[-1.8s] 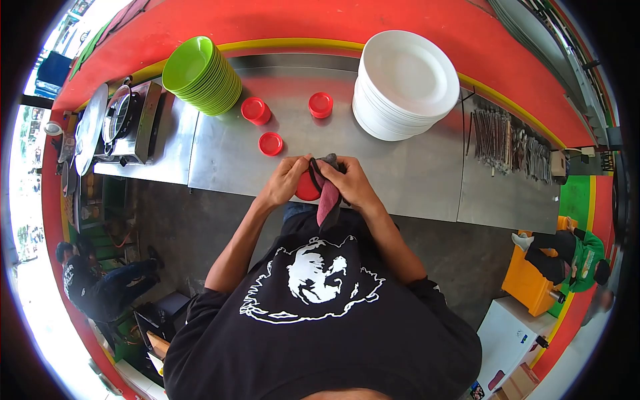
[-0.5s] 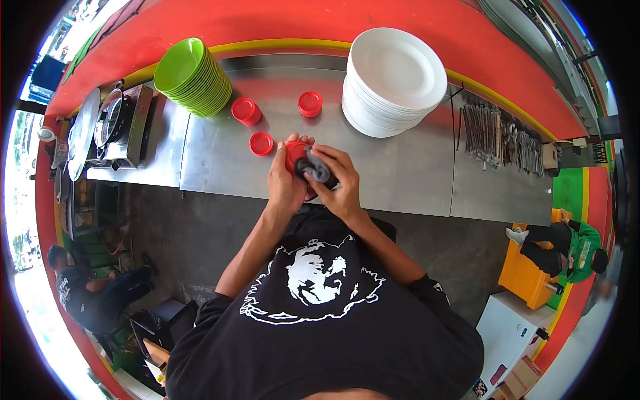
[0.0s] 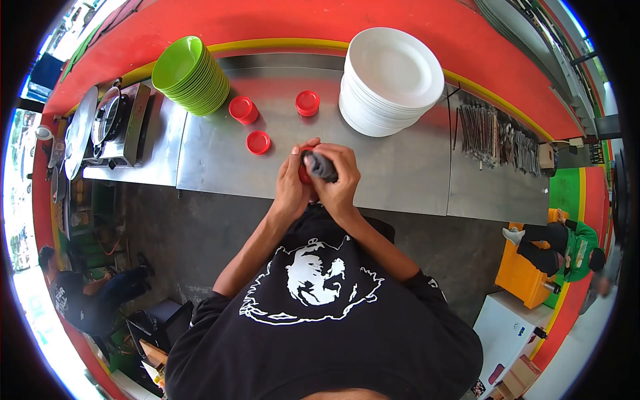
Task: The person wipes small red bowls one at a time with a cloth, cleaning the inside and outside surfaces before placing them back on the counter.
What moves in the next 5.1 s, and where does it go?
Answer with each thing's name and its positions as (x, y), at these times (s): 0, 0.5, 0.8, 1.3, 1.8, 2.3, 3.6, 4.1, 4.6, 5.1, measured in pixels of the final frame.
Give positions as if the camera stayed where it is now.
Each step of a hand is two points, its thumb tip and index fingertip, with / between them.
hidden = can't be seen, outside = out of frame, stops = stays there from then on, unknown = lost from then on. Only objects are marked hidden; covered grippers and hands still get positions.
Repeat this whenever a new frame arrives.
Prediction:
pink and gray cloth: (320, 167) (323, 166) (322, 182) (285, 176) (268, 165) (268, 161) (303, 132) (306, 132) (320, 132) (309, 165)
small red bowl: (305, 168) (300, 165) (277, 158) (264, 160) (258, 145) stops
small red bowl: (307, 102) (307, 102) (307, 102) (307, 102) (307, 102) (307, 102) (307, 102) (308, 101) (313, 117) (298, 152)
left hand: (293, 148)/(315, 143) (277, 148)/(302, 141) (258, 145)/(276, 136) (268, 161)/(261, 132) (245, 134)/(249, 126) (247, 131)/(249, 120) (286, 89)/(293, 86) (293, 90)/(301, 87) (294, 107)/(301, 100) (286, 126)/(300, 136)
right hand: (309, 159)/(319, 150) (314, 159)/(320, 152) (318, 144)/(306, 155) (272, 150)/(270, 153) (262, 142)/(268, 143) (265, 142)/(271, 142) (297, 116)/(326, 102) (299, 116)/(322, 98) (318, 107)/(320, 109) (294, 146)/(307, 148)

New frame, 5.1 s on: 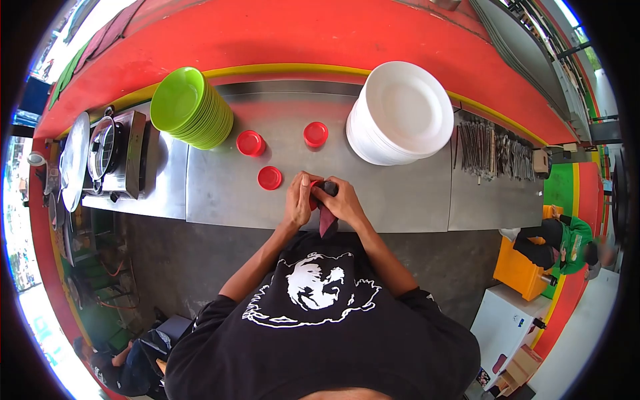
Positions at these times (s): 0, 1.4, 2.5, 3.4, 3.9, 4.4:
pink and gray cloth: (327, 208) (260, 263) (259, 245) (261, 241) (264, 242) (263, 236)
small red bowl: (314, 193) (267, 226) (255, 220) (262, 219) hidden hidden
left hand: (305, 176)/(318, 180) (250, 223)/(262, 224) (237, 209)/(255, 216) (241, 209)/(248, 219) (252, 215)/(250, 230) (247, 207)/(256, 226)
right hand: (312, 191)/(323, 190) (260, 259)/(256, 247) (267, 252)/(252, 241) (255, 241)/(262, 225) (262, 236)/(266, 229) (261, 231)/(263, 222)

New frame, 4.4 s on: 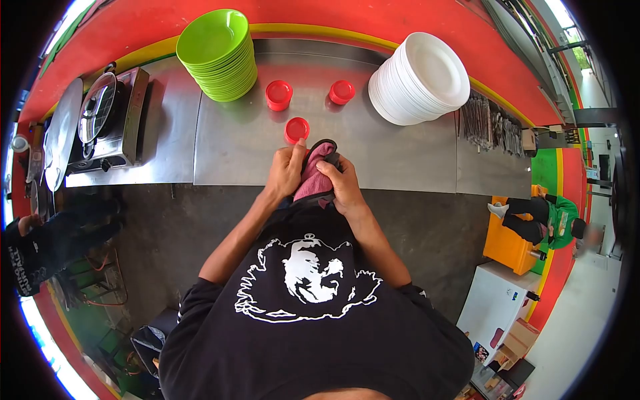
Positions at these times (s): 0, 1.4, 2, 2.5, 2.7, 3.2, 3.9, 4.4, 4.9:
pink and gray cloth: (317, 172) (336, 139) (343, 127) (345, 112) (328, 121) (319, 141) (290, 171) (319, 163) (328, 159)
small red bowl: hidden (320, 130) (325, 123) (320, 117) (312, 120) (304, 135) (300, 148) (283, 156) (305, 159)
left hand: (300, 139)/(304, 164) (306, 108)/(322, 131) (317, 100)/(330, 121) (312, 94)/(330, 99) (313, 98)/(336, 95) (298, 121)/(316, 112) (288, 136)/(313, 132) (268, 136)/(282, 132) (293, 147)/(308, 153)
right hand: (317, 165)/(316, 158) (341, 132)/(339, 126) (347, 119)/(345, 116) (351, 104)/(356, 98) (331, 122)/(332, 100) (321, 138)/(326, 124) (292, 170)/(295, 156) (317, 163)/(326, 149) (320, 158)/(327, 147)

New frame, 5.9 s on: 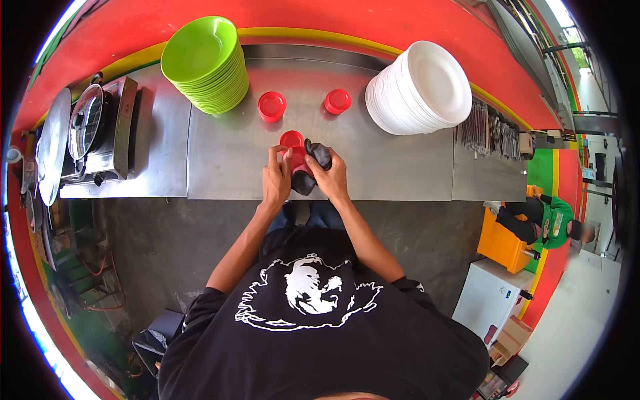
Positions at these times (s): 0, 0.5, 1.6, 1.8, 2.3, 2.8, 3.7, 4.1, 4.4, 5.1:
pink and gray cloth: (311, 165) (305, 152) (345, 143) (354, 135) (352, 132) (358, 136) (307, 140) (301, 170) (285, 179) (270, 176)
small red bowl: (293, 159) (292, 146) (299, 145) (295, 141) stops
small red bowl: (338, 101) (338, 101) (338, 101) (338, 101) (339, 101) (339, 123) (305, 139) (294, 144) (285, 149) (262, 161)
left hand: (288, 152)/(285, 149) (287, 139)/(283, 129) (315, 120)/(312, 115) (330, 102)/(327, 97) (347, 95)/(339, 91) (343, 109)/(341, 113) (282, 127)/(302, 133) (286, 144)/(292, 157) (278, 144)/(287, 149) (255, 146)/(273, 155)
right hand: (308, 156)/(316, 156) (303, 143)/(312, 145) (343, 134)/(342, 133) (351, 123)/(361, 105) (345, 123)/(356, 98) (356, 126)/(353, 124) (315, 165)/(311, 142) (296, 187)/(297, 161) (279, 181)/(279, 169) (267, 188)/(269, 171)

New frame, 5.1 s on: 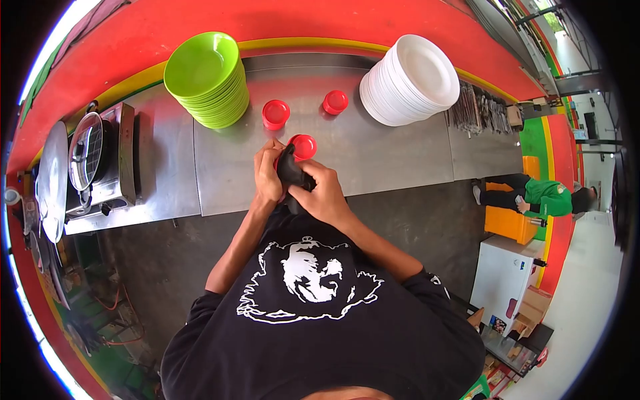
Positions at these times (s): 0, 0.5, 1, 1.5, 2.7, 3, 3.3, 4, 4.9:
pink and gray cloth: (292, 175) (305, 181) (301, 174) (317, 166) (303, 167) (303, 162) (302, 182) (322, 166) (356, 124)
small red bowl: (278, 165) (282, 165) (287, 165) (299, 159) hidden hidden hidden hidden (346, 144)
left hand: (273, 149)/(290, 156) (288, 155)/(289, 154) (278, 143)/(298, 151) (290, 143)/(298, 148) (298, 140)/(306, 156) (286, 143)/(300, 143) (300, 174)/(306, 166) (311, 159)/(320, 162) (333, 123)/(340, 133)
right hand: (291, 187)/(291, 171) (307, 157)/(296, 156) (308, 192)/(306, 169) (306, 176)/(308, 159) (312, 157)/(303, 156) (313, 152)/(304, 153) (306, 164)/(297, 168) (330, 152)/(320, 154) (356, 124)/(360, 121)

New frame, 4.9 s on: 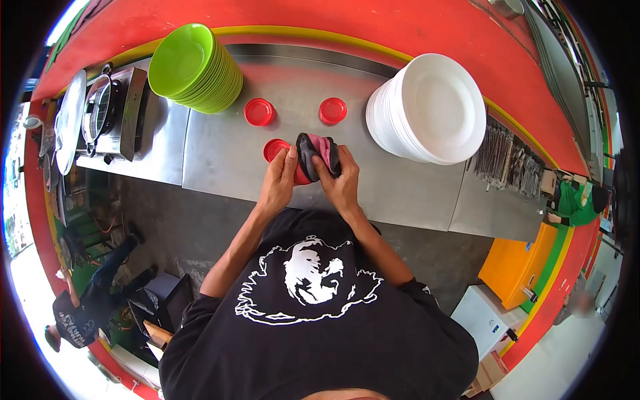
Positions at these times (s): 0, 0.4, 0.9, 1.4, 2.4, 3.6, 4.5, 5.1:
pink and gray cloth: (317, 156) (322, 160) (331, 168) (304, 150) (293, 143) (337, 134) (342, 173) (322, 178)
small red bowl: (301, 174) (308, 181) (301, 163) (284, 156) (277, 151) stops
small red bowl: (333, 111) (333, 111) (333, 111) (333, 111) (333, 111) (334, 110) (340, 156) hidden
left hand: (290, 149)/(301, 159) (299, 156)/(310, 156) (299, 164)/(301, 165) (295, 167)/(286, 154) (271, 147)/(270, 136) (322, 110)/(322, 101) (334, 144)/(341, 156) (309, 154)/(312, 167)
right hand: (315, 157)/(326, 152) (312, 174)/(328, 155) (327, 153)/(324, 158) (295, 156)/(301, 154) (284, 148)/(293, 145) (325, 138)/(350, 107) (340, 172)/(338, 159) (319, 170)/(325, 165)

